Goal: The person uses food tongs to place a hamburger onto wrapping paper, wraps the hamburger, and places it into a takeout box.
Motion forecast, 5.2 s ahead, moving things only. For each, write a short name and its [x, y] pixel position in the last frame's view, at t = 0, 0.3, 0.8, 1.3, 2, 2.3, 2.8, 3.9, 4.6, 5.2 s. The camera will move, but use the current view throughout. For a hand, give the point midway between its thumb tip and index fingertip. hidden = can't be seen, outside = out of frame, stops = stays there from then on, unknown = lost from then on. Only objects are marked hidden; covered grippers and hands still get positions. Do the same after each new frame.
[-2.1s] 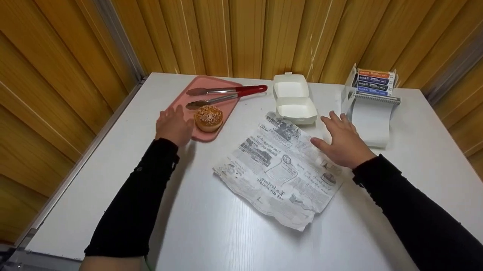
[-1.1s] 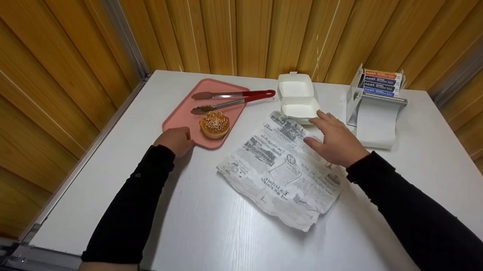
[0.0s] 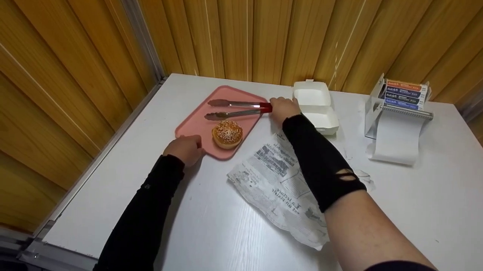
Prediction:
pink plastic tray: [221, 121] [222, 121] [222, 121] [224, 116] [226, 112] stops
red-handled metal tongs: [248, 109] [250, 104] [254, 89] [269, 97] [272, 127] [267, 133] [265, 133] [283, 136] [334, 160] [345, 178]
sesame hamburger: [227, 134] [227, 134] [227, 134] [227, 134] [227, 134] [227, 134] [238, 125] [255, 124] [310, 142] [314, 161]
left hand: [206, 154] [206, 154] [206, 154] [213, 148] [219, 141] [219, 141] [220, 141] [219, 142] [274, 184] [272, 182]
right hand: [276, 112] [278, 112] [281, 103] [292, 109] [295, 145] [289, 151] [287, 150] [312, 156] [371, 187] [382, 204]

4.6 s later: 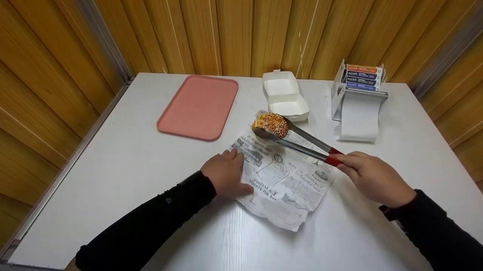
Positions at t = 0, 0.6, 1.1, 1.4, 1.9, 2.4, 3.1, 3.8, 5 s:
red-handled metal tongs: [303, 144] [315, 160] [315, 165] [315, 164] [297, 129] [252, 118] [199, 96] [207, 111] [202, 115]
sesame hamburger: [270, 126] [277, 144] [278, 153] [280, 158] stops
left hand: [251, 173] [249, 172] [248, 170] [248, 170] [260, 158] [272, 147] [200, 113] [205, 125] [277, 142]
right hand: [338, 164] [349, 180] [348, 188] [348, 187] [326, 161] [274, 158] [307, 136] [290, 125] [291, 143]

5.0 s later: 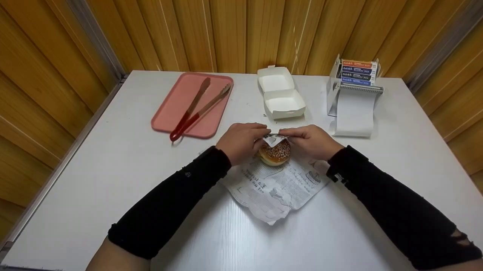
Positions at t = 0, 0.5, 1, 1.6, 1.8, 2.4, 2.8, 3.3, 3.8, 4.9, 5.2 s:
newsprint-pattern wrapping paper: [272, 173] [275, 178] [273, 180] [273, 175] [271, 168] [270, 162] [272, 159] [273, 157] [265, 160] [263, 162] [262, 163]
left hand: [273, 138] [279, 156] [281, 163] [279, 163] [277, 162] [271, 150] [269, 156] [270, 148] [269, 137] [265, 149] [256, 149]
right hand: [287, 138] [290, 148] [289, 165] [283, 201] [282, 184] [285, 153] [290, 151] [286, 142] [274, 153] [268, 159] [267, 160]

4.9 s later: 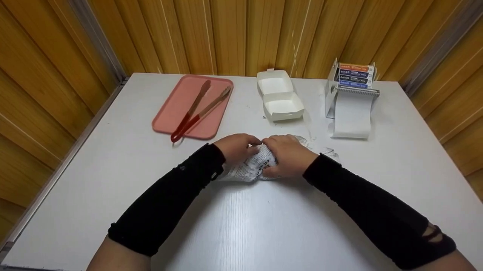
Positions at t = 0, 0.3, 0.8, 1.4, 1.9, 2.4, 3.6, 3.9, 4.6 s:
newsprint-pattern wrapping paper: [264, 160] [263, 161] [261, 160] [259, 160] [259, 160] [259, 157] [276, 151] [278, 153] [284, 157]
left hand: [264, 150] [256, 150] [233, 155] [227, 157] [226, 156] [239, 143] [276, 149] [281, 153] [286, 160]
right hand: [267, 160] [267, 161] [263, 161] [264, 160] [264, 160] [264, 160] [265, 164] [273, 164] [292, 159]

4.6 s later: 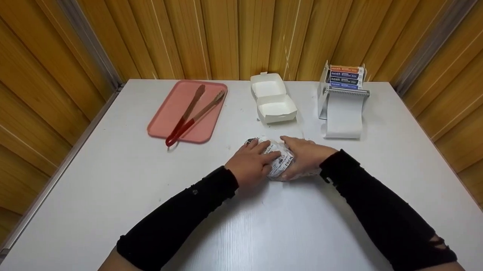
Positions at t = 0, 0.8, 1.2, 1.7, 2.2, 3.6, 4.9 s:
newsprint-pattern wrapping paper: [277, 159] [278, 159] [271, 156] [265, 156] stops
left hand: [280, 161] [280, 162] [275, 157] [267, 147] [257, 149] [274, 177] [274, 173]
right hand: [286, 160] [298, 141] [280, 152] [268, 161] [260, 154] unknown

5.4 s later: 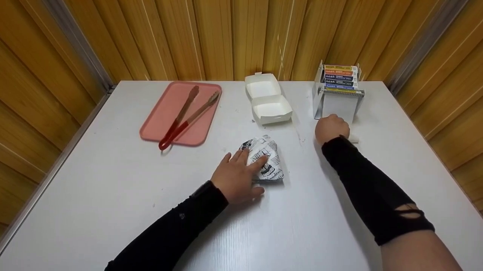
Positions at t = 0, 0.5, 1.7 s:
right hand: [331, 131] [330, 120] [345, 86]

